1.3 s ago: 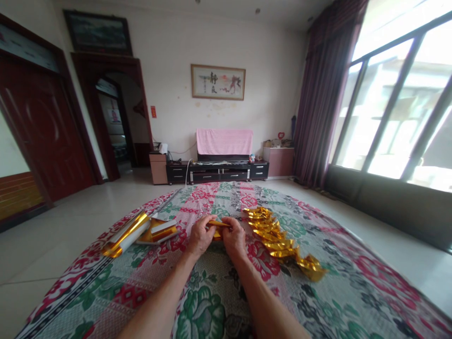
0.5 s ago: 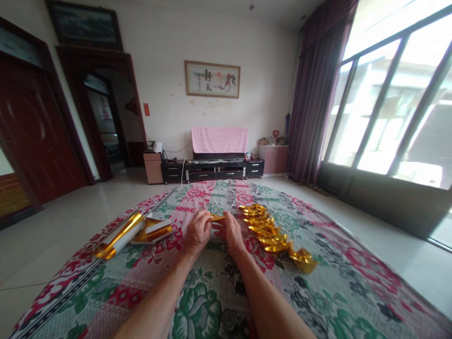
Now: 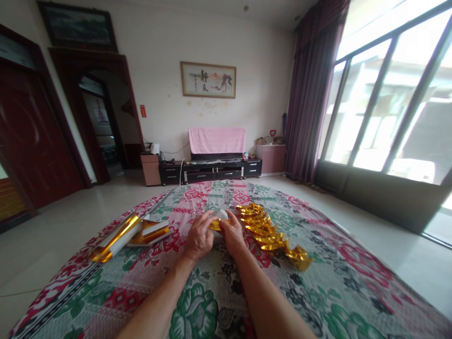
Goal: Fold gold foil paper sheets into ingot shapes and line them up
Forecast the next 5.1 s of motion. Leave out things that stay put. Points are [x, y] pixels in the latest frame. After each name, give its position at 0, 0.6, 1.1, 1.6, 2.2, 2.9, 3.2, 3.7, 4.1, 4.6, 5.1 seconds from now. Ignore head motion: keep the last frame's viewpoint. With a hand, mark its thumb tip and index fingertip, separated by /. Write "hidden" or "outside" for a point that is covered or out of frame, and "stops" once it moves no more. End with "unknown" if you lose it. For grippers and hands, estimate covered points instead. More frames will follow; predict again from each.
gold foil paper sheet: [217, 221] [213, 222] [213, 222] [211, 225] [212, 226] [211, 226] [216, 221] [216, 220] [213, 222] [212, 223] [209, 227]
left hand: [208, 231]/[217, 219] [210, 221]/[211, 219] [210, 219]/[210, 222] [210, 220]/[211, 220] [209, 219]/[210, 220] [209, 220]/[209, 220] [205, 217]/[207, 220] [213, 227]/[214, 228] [212, 227]/[211, 232] [214, 227]/[209, 214] [207, 220]/[209, 219]
right hand: [221, 220]/[225, 210] [217, 220]/[217, 213] [217, 218]/[216, 216] [217, 218]/[215, 218] [217, 218]/[214, 219] [213, 222]/[212, 219] [219, 218]/[220, 214] [218, 218]/[219, 214] [218, 217]/[220, 214] [218, 216]/[221, 213] [212, 220]/[214, 218]

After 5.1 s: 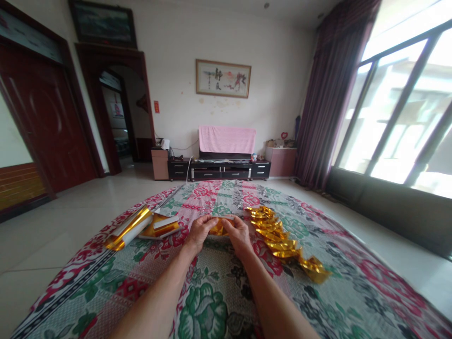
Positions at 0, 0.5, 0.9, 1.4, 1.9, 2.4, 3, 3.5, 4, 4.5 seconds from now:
gold foil paper sheet: [219, 227] [221, 227] [220, 226] [218, 230] [219, 226] [216, 222] [218, 220] stops
right hand: [224, 220]/[224, 218] [228, 218]/[225, 218] [228, 218]/[225, 217] [223, 220]/[222, 220] [228, 216]/[224, 218] [220, 222]/[219, 221] [221, 221]/[220, 218] [218, 224]/[218, 221] [213, 230]/[213, 227] [218, 225]/[214, 233]

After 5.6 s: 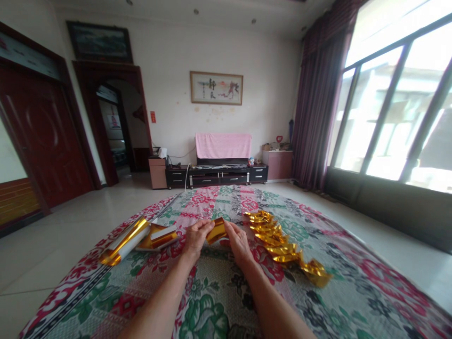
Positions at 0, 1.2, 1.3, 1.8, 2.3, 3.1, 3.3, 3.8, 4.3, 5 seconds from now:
left hand: [214, 223]/[213, 222] [214, 234]/[220, 219] [215, 235]/[224, 224] [224, 236]/[227, 232] [220, 229]/[223, 226] [213, 223]/[214, 221] [215, 225]/[215, 223] [214, 224]/[211, 214] stops
right hand: [226, 223]/[220, 225] [234, 222]/[231, 220] [234, 222]/[230, 220] [232, 223]/[229, 222] [229, 224]/[227, 225] [224, 226]/[226, 224] [225, 225]/[224, 223] [225, 226]/[224, 223] [223, 229]/[222, 224] [221, 230]/[219, 226]

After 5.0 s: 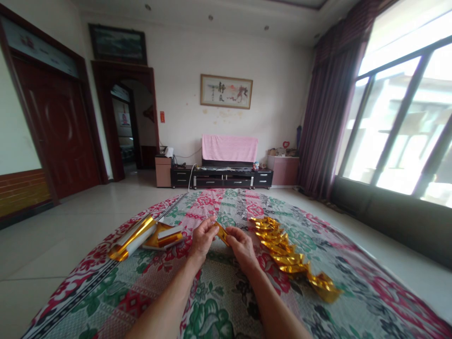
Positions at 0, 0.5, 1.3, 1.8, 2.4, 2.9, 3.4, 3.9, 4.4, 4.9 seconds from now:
gold foil paper sheet: [222, 234] [224, 233] [225, 232] [226, 245] [227, 244] [228, 246] [228, 241] [227, 247] stops
left hand: [219, 226]/[216, 217] [220, 227]/[217, 216] [228, 230]/[227, 224] [230, 235]/[229, 233] [227, 231]/[229, 234] [230, 235]/[231, 235] [227, 233]/[227, 238] [227, 237]/[229, 243] [228, 236]/[228, 245] [228, 234]/[227, 242]
right hand: [227, 234]/[225, 230] [230, 231]/[226, 229] [237, 229]/[233, 225] [231, 231]/[228, 229] [234, 230]/[231, 236] [234, 229]/[230, 232] [234, 230]/[230, 228] [230, 233]/[225, 233] stops

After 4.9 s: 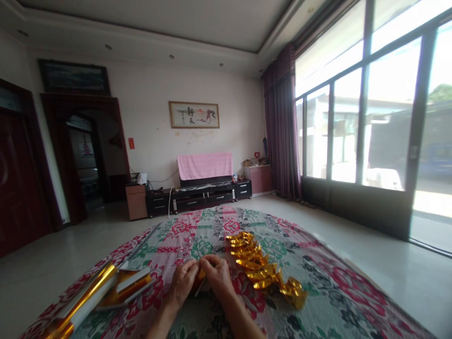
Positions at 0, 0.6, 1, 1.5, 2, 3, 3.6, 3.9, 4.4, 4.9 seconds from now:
right hand: [203, 260]/[200, 262] [204, 260]/[200, 261] [204, 260]/[199, 262] [203, 259]/[199, 261] [204, 259]/[200, 261] [203, 259]/[200, 263] [204, 257]/[202, 263] [206, 256]/[203, 260] [207, 254]/[205, 260] [209, 252]/[207, 260]

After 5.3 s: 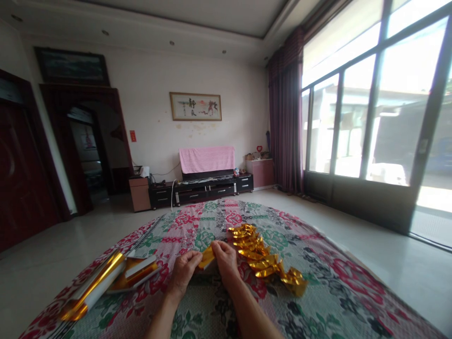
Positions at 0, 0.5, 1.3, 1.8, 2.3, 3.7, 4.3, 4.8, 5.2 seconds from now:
gold foil paper sheet: [207, 258] [208, 257] [204, 268] [202, 268] [202, 257] [202, 259] [205, 254] [199, 249] [202, 250]
left hand: [201, 255]/[203, 259] [200, 253]/[200, 260] [204, 256]/[205, 261] [203, 256]/[204, 261] [200, 250]/[201, 252] [201, 249]/[203, 246] [206, 252]/[209, 247] [200, 249]/[201, 245] [203, 250]/[204, 246]
right hand: [213, 242]/[211, 248] [215, 241]/[213, 247] [206, 248]/[205, 255] [205, 252]/[203, 258] [205, 250]/[206, 243] [207, 247]/[205, 248] [214, 241]/[209, 241] [206, 248]/[205, 244] [208, 246]/[205, 248]

